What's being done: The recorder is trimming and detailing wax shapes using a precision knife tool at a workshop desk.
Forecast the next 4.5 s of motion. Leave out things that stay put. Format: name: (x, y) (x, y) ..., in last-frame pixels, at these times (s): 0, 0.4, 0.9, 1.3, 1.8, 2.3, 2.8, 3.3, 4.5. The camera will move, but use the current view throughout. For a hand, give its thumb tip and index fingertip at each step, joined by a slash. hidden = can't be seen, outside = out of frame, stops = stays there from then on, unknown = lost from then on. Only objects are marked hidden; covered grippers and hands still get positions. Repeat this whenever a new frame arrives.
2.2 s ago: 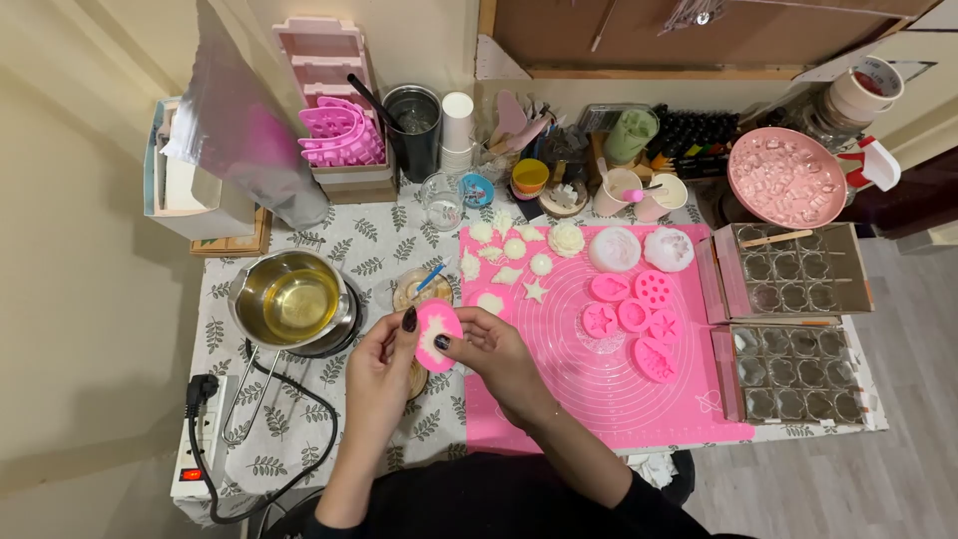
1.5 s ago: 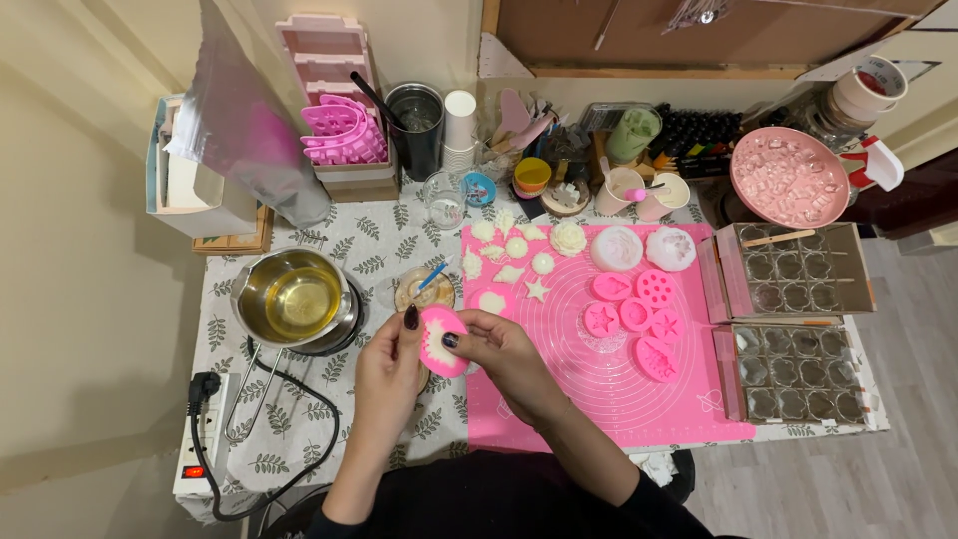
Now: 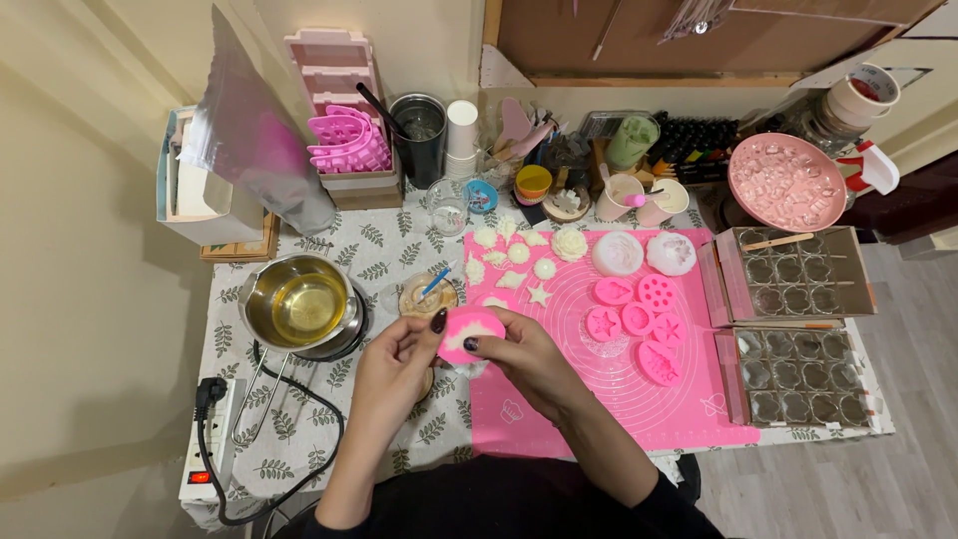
pink oval silicone shell mold: (470, 334) (465, 332) (462, 341) (466, 341) (467, 326) (469, 331) (466, 332) (464, 335) (470, 314)
left hand: (437, 330)/(444, 330) (434, 323)/(448, 321) (430, 332)/(444, 335) (433, 332)/(448, 330) (432, 325)/(450, 309) (434, 326)/(453, 328) (427, 329)/(449, 332) (428, 325)/(452, 326) (447, 318)/(451, 301)
right hand: (474, 342)/(459, 322) (476, 331)/(458, 326) (476, 338)/(459, 337) (479, 337)/(460, 335) (498, 323)/(479, 317) (506, 316)/(480, 319) (499, 324)/(480, 321) (496, 327)/(472, 320) (501, 315)/(476, 304)

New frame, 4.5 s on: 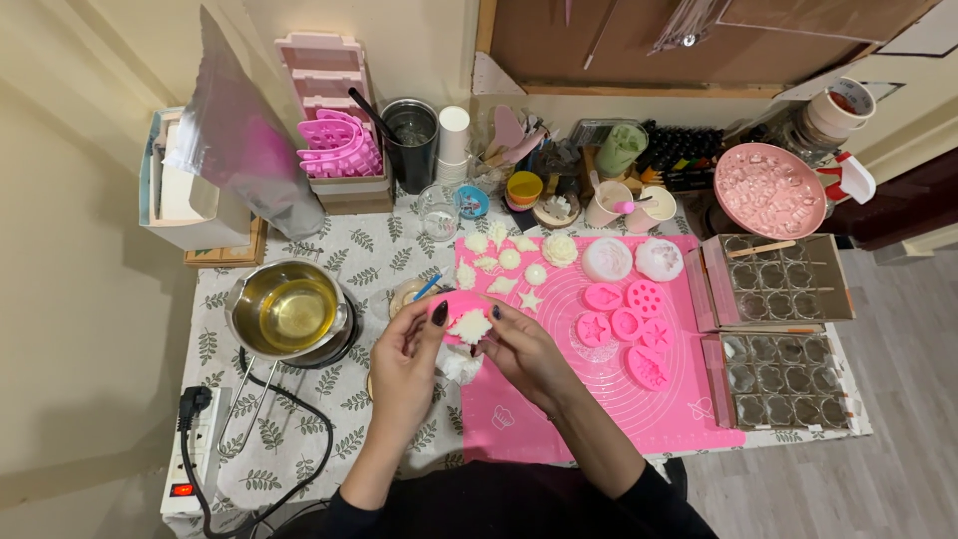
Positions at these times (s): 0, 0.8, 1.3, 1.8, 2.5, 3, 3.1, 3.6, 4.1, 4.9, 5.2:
pink oval silicone shell mold: (463, 314) (445, 303) (445, 303) (434, 312) (419, 323) (432, 327) (431, 326) (440, 326) (433, 330) (447, 327) (448, 324)
white spiky wax seashell: (470, 325) (469, 311) (510, 287) (501, 295) (533, 306) (519, 329) (520, 336) hidden hidden hidden hidden
left hand: (441, 319)/(444, 301) (432, 316)/(432, 298) (411, 311)/(427, 296) (397, 319)/(417, 310) (382, 331)/(400, 322) (396, 335)/(413, 330) (397, 333)/(414, 324) (406, 332)/(426, 319) (411, 328)/(429, 324) (428, 323)/(436, 313) (423, 319)/(433, 310)
right hand: (493, 315)/(469, 304) (467, 332)/(476, 297) (530, 300)/(506, 298) (525, 303)/(500, 307) (549, 313)/(534, 314) (527, 334)/(525, 334) (526, 342)/(525, 342) (483, 336)/(489, 318) (449, 342)/(443, 310) (448, 333)/(454, 311) (446, 335)/(445, 310)

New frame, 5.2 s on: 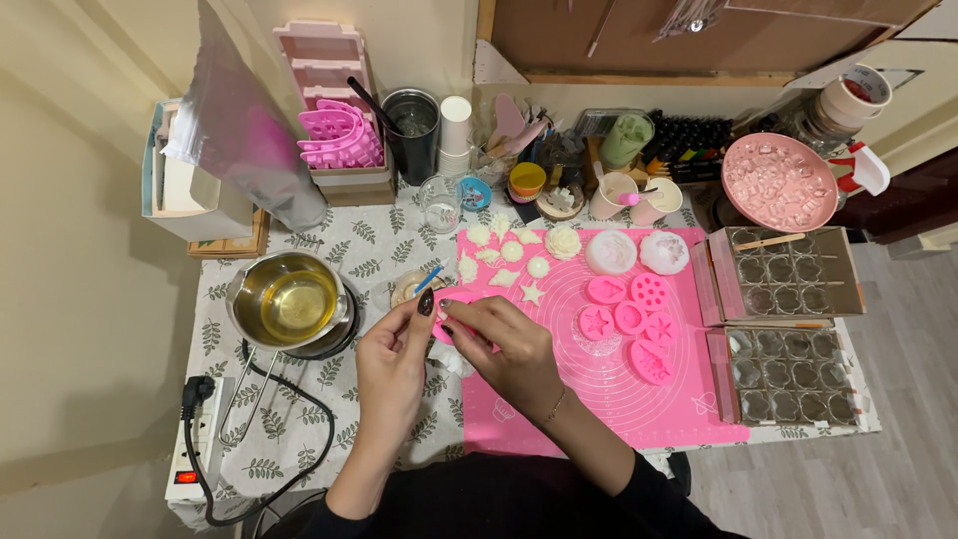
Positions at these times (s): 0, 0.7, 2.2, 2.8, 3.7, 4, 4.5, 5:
pink oval silicone shell mold: (454, 314) (469, 323) (462, 330) (459, 337) (460, 335) (459, 337) (459, 352) (437, 355)
left hand: (429, 310)/(439, 301) (436, 314)/(444, 304) (445, 316)/(446, 304) (439, 317)/(449, 318) (438, 314)/(451, 315) (435, 311)/(452, 313) (433, 321)/(445, 325) (415, 331)/(420, 331)
right hand: (452, 325)/(450, 300) (468, 322)/(461, 285) (474, 316)/(461, 304) (471, 324)/(461, 304) (471, 325)/(463, 306) (463, 333)/(462, 300) (453, 342)/(451, 320) (443, 341)/(441, 323)

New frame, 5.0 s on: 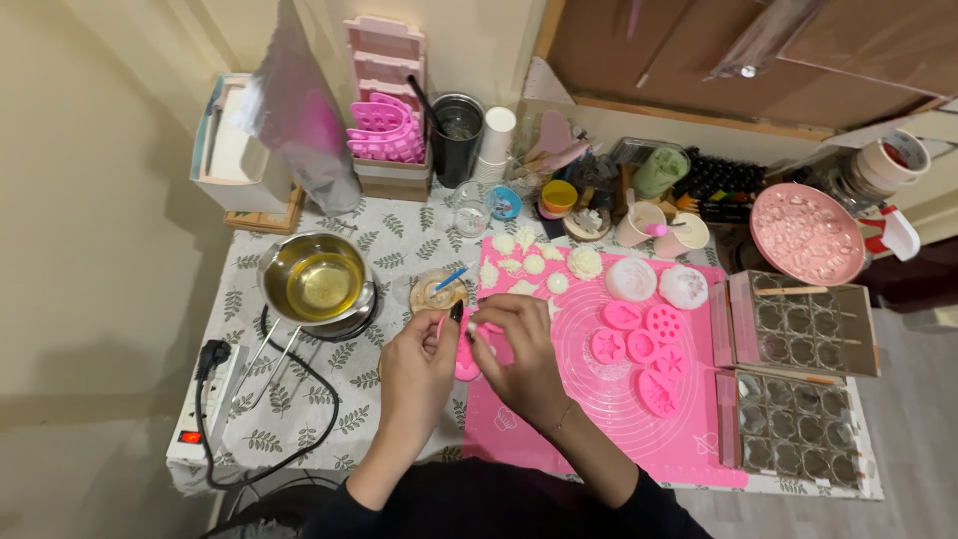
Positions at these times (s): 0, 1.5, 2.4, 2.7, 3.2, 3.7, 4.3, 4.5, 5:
pink oval silicone shell mold: (469, 347) (350, 342) (315, 338) (265, 355) (305, 335) (336, 345) (346, 340) (343, 340) (332, 342)
left hand: (451, 321)/(453, 323) (323, 323)/(329, 309) (285, 330)/(291, 318) (230, 349)/(242, 339) (282, 329)/(280, 310) (310, 328)/(299, 307) (321, 330)/(296, 306) (315, 330)/(288, 309) (311, 330)/(279, 314)
right hand: (477, 335)/(480, 316) (362, 336)/(354, 314) (353, 275)/(348, 265) (331, 284)/(326, 275) (322, 349)/(309, 328) (344, 368)/(340, 346) (357, 359)/(358, 342) (352, 358)/(352, 342) (338, 362)/(340, 346)

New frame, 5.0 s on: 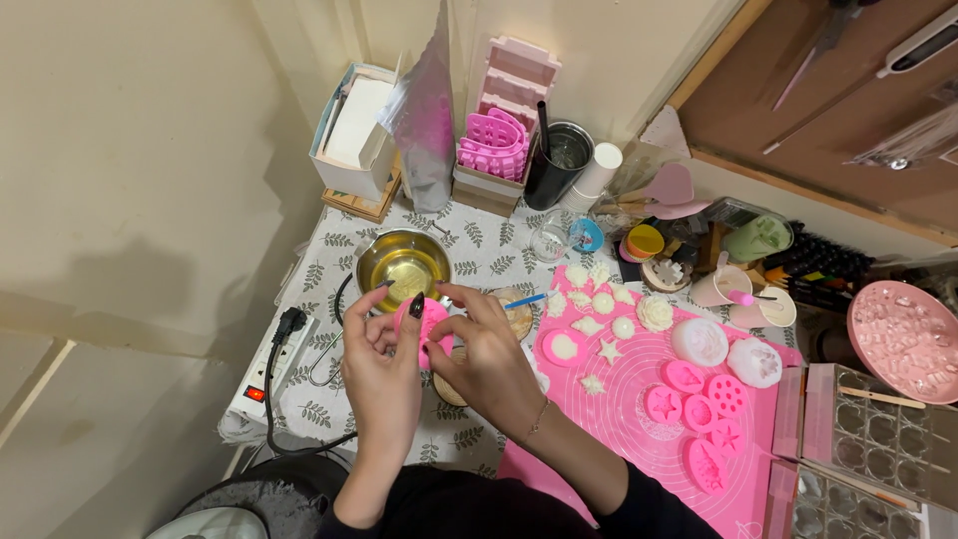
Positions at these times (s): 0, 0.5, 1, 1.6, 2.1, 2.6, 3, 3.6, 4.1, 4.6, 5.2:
pink oval silicone shell mold: (430, 331) (368, 331) (380, 317) (411, 264) (406, 264) (426, 317) (458, 325) (480, 339) (622, 395) (791, 453) (769, 433)
left hand: (414, 314)/(387, 292) (346, 323)/(339, 301) (358, 300)/(358, 288) (408, 319)/(373, 264) (381, 301)/(368, 255) (387, 314)/(397, 300) (425, 316)/(434, 302) (449, 324)/(454, 302) (587, 379)/(573, 314) (631, 387)/(623, 356) (565, 367)/(561, 380)
right hand: (431, 350)/(437, 336) (429, 287)/(431, 279) (399, 339)/(378, 311) (427, 259)/(415, 261) (419, 261)/(411, 264) (448, 352)/(433, 329) (470, 361)/(471, 323) (472, 377)/(495, 333) (605, 421)/(619, 415) (784, 467)/(799, 465) (732, 427)/(738, 418)

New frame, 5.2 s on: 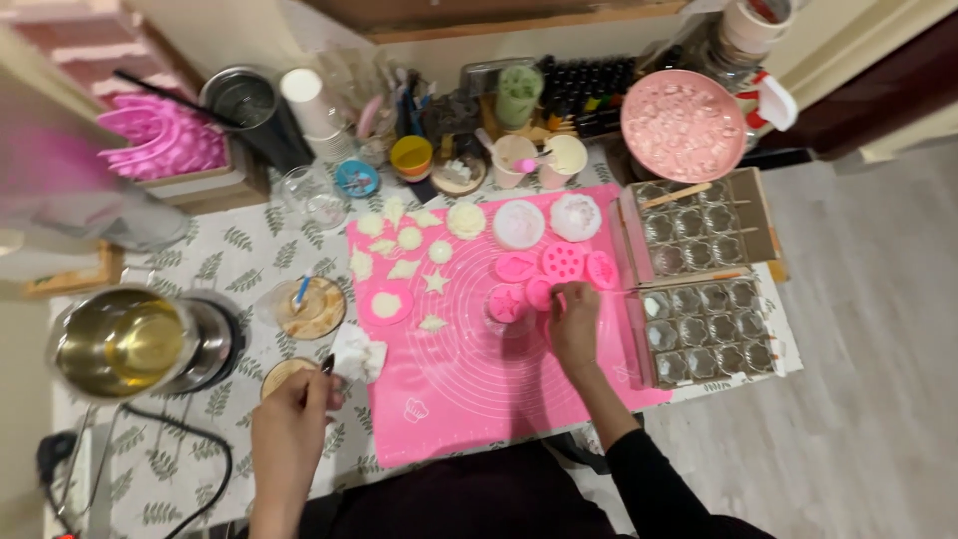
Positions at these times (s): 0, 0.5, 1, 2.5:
white paper tissue: (358, 355) (355, 359) (321, 402) (365, 450)
left hand: (322, 375)/(336, 383) (288, 426)/(292, 417) (288, 403)/(307, 414) (324, 435)/(341, 419)
right hand: (554, 299)/(556, 288) (372, 371)/(390, 363) (345, 408)/(340, 396) (374, 410)/(362, 407)

